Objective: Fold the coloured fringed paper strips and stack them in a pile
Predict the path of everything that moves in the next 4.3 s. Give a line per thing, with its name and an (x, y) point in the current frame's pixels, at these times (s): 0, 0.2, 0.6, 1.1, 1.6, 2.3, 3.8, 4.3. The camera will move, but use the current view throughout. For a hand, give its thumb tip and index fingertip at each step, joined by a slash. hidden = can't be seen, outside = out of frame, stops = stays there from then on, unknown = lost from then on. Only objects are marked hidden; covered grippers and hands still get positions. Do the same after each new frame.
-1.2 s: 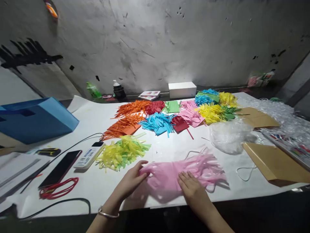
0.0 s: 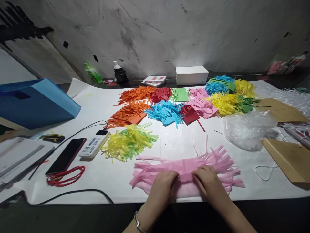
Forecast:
pink fringed tissue paper: (186, 172) (184, 169) (183, 167) (185, 168) (185, 165) (186, 175) stops
left hand: (175, 179)/(179, 180) (175, 166)/(176, 171) (175, 162)/(175, 164) (178, 174)/(181, 174) (175, 162)/(174, 168) (180, 176)/(180, 179) (177, 177)/(178, 179) (177, 175)/(181, 175)
right hand: (195, 174)/(191, 177) (193, 163)/(191, 168) (189, 170)/(188, 173) (194, 173)/(188, 174) (193, 159)/(194, 163) (193, 175)/(191, 179) (191, 177)/(192, 182) (193, 173)/(190, 178)

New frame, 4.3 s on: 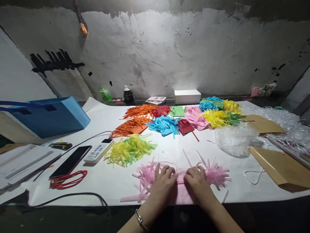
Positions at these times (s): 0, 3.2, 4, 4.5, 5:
pink fringed tissue paper: (181, 182) hidden hidden (198, 212) (193, 221)
left hand: (173, 180)/(177, 180) (230, 138)/(227, 136) (245, 149)/(240, 149) (201, 204)/(203, 205) (190, 207)/(195, 212)

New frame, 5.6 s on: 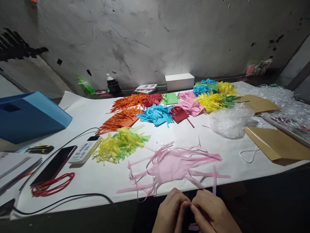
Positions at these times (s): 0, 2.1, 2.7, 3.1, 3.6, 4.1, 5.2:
pink fringed tissue paper: (191, 210) (128, 163) (95, 155) stops
pink fringed tissue paper: (172, 166) (172, 166) (173, 169) (179, 171) (177, 179) (172, 178) (178, 182)
left hand: (186, 205)/(191, 208) (81, 156)/(80, 154) (163, 171)/(167, 159) (164, 176)/(170, 162) (169, 200)/(176, 192) (160, 177)/(163, 179) (166, 180)/(168, 186)
right hand: (193, 204)/(197, 218) (171, 182)/(165, 172) (197, 182)/(193, 181) (205, 176)/(202, 162) (192, 188)/(184, 187) (180, 167)/(177, 164) (189, 177)/(190, 183)

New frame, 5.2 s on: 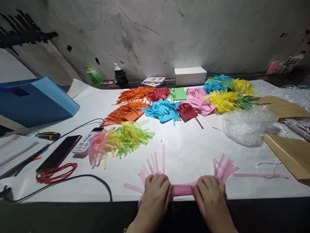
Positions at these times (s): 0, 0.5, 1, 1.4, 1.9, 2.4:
pink fringed tissue paper: (183, 189) (185, 194) (185, 191) (186, 194) (187, 196) (189, 219)
left hand: (170, 185)/(171, 191) (176, 197)/(179, 199) (171, 187)/(173, 193) (178, 196)/(183, 197) (174, 192)/(177, 197) (179, 218)/(187, 217)
right hand: (196, 185)/(196, 192) (198, 199)/(191, 200) (198, 188)/(196, 194) (196, 197)/(190, 197) (199, 192)/(198, 200) (207, 219)/(194, 215)

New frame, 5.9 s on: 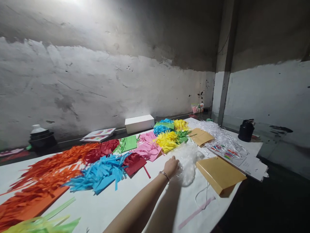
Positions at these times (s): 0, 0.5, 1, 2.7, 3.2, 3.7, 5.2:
dark red fringed paper: (134, 164) (134, 164) (134, 164) (134, 164) (134, 164) (134, 164) outside
left hand: (180, 167)/(179, 163) (180, 156)/(179, 158) outside outside unknown

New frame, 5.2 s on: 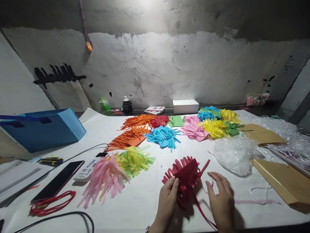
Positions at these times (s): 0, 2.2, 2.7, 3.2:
dark red fringed paper: (186, 178) hidden hidden (185, 186)

